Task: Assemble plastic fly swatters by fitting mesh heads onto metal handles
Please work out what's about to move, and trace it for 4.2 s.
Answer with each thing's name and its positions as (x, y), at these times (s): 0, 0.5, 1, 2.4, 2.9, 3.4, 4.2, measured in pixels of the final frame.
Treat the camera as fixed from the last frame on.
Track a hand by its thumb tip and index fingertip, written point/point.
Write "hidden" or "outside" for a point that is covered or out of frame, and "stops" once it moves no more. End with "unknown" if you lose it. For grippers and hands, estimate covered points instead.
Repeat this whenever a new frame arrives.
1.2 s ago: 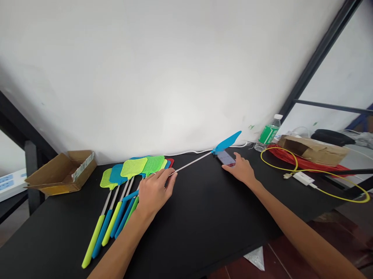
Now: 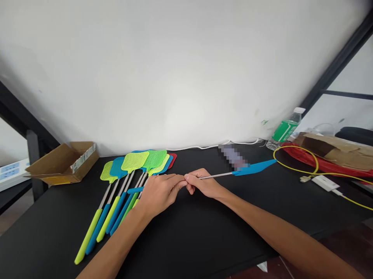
right hand: (184, 176)/(189, 192) (189, 171)/(190, 188) (187, 176)/(195, 194) (189, 172)/(191, 190) (187, 172)/(191, 190) (191, 169)/(192, 189) (190, 170)/(190, 187)

